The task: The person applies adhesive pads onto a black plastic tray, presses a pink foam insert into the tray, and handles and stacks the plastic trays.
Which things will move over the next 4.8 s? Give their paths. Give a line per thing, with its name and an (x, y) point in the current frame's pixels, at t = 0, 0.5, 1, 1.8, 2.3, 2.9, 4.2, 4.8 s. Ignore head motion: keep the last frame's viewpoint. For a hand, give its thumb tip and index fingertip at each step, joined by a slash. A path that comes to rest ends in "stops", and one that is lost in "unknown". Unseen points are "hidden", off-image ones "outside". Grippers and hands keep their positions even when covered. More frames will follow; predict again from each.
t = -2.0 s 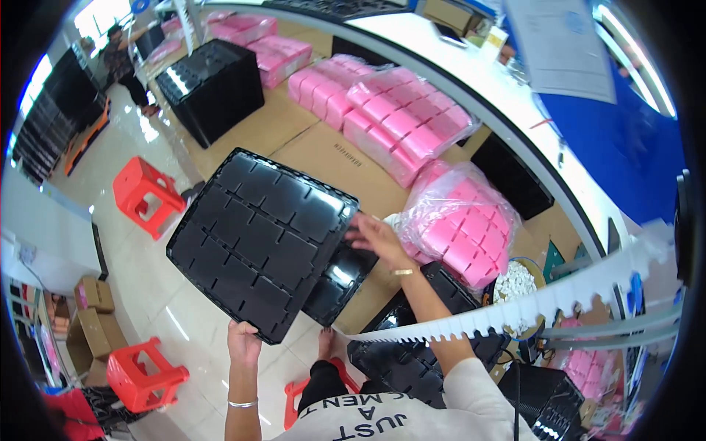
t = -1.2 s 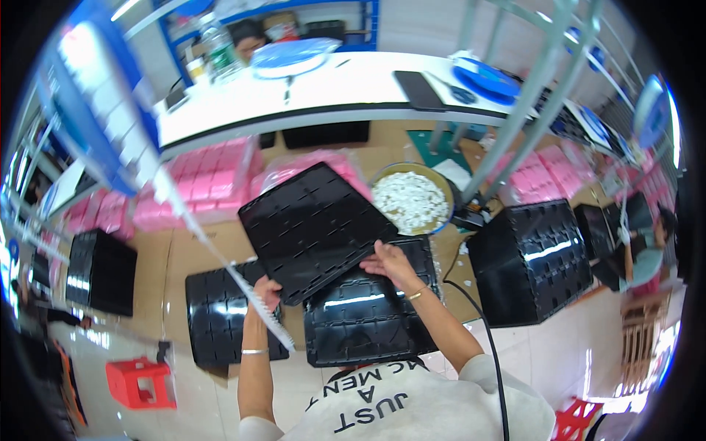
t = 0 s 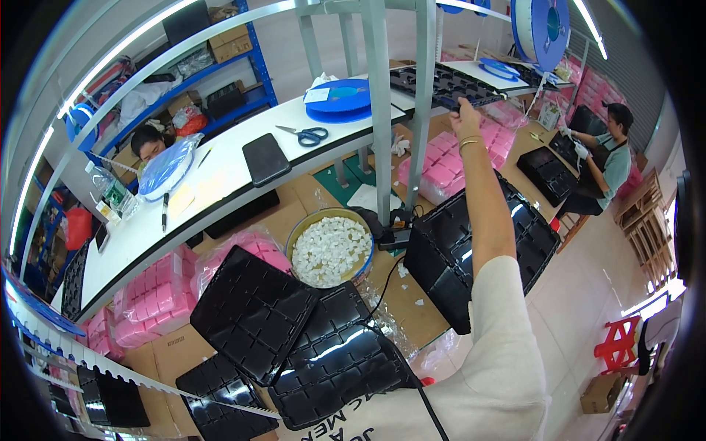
black plastic tray with tape tag: (443, 85) (478, 91) (483, 149) outside outside outside (192, 411) (195, 403)
black plastic tray: (224, 399) (224, 399) (224, 399) (224, 399) (224, 399) (226, 405) (231, 300) (321, 236)
left hand: outside/(217, 435) (182, 420)/(177, 413) (152, 434)/(144, 422) outside outside outside (205, 387)/(177, 379) (235, 412)/(230, 393)
right hand: (460, 96)/(461, 99) (494, 161)/(486, 150) (465, 275)/(460, 262) (272, 356)/(272, 357) (222, 354)/(219, 353) (221, 343)/(213, 344) (325, 250)/(319, 240) (437, 243)/(431, 230)

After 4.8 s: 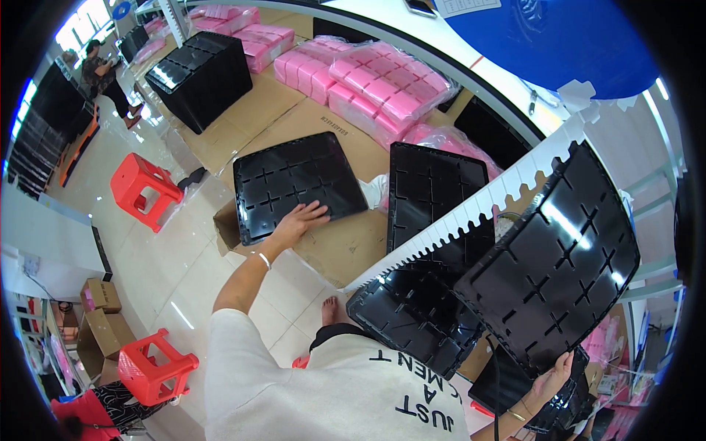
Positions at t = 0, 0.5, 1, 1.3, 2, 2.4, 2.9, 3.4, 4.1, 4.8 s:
black plastic tray: (436, 198) (436, 198) (436, 198) (436, 198) (436, 198) (436, 198) (436, 198) (439, 211) (389, 188) (306, 199)
black plastic tray with tape tag: (298, 185) (319, 197) (321, 198) (330, 201) (317, 195) (325, 202) (312, 193) (315, 189) (287, 188) hidden
black plastic tray: (552, 262) (573, 291) (615, 354) (630, 345) (646, 318) (646, 326) hidden hidden hidden hidden
left hand: (304, 229)/(330, 217) (282, 245)/(310, 248) (295, 248)/(313, 242) (298, 248)/(316, 242) (297, 243)/(292, 232) (305, 235)/(295, 237) (282, 236)/(278, 233) (293, 217)/(285, 211) (339, 240)/(337, 231) (302, 255)/(288, 245)
right hand: (566, 353)/(569, 343) (548, 373)/(552, 366) (559, 378)/(564, 373) (581, 367)/(585, 364) (628, 335)/(629, 336) (623, 321)/(629, 320) (499, 379)/(491, 378) (482, 242)/(489, 232) (463, 209)/(467, 194) (362, 182)/(363, 164)

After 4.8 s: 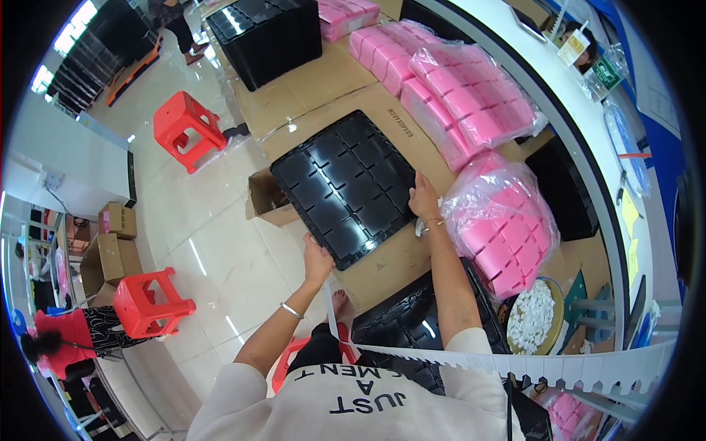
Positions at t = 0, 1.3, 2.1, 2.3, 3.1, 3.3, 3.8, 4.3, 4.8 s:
white strip of adhesive pads: (496, 364) (498, 344) (452, 307) (444, 300) (323, 211) (346, 210) (415, 289) (408, 288) (408, 288)
small white adhesive pad: hidden hidden hidden (378, 328) (454, 290) (456, 279) (449, 294) (441, 311) (431, 329)
open cardboard scrap box: (268, 197) (268, 197) (268, 197) (268, 197) (268, 197) (268, 197) (268, 197) (268, 197) (285, 198)
left hand: (324, 249)/(313, 233) (380, 316)/(384, 318) (386, 297)/(391, 286) (379, 316)/(377, 316) (337, 291)/(332, 293) (344, 289)/(342, 289) (319, 266)/(318, 263) (295, 228)/(292, 214) (298, 223)/(300, 222)
right hand: (411, 189)/(419, 171) outside (369, 342)/(369, 336) (377, 335)/(379, 333) (461, 291)/(463, 290) (464, 280)/(466, 278) (481, 294)/(485, 288) (515, 298)/(517, 292) (427, 320)/(443, 326)

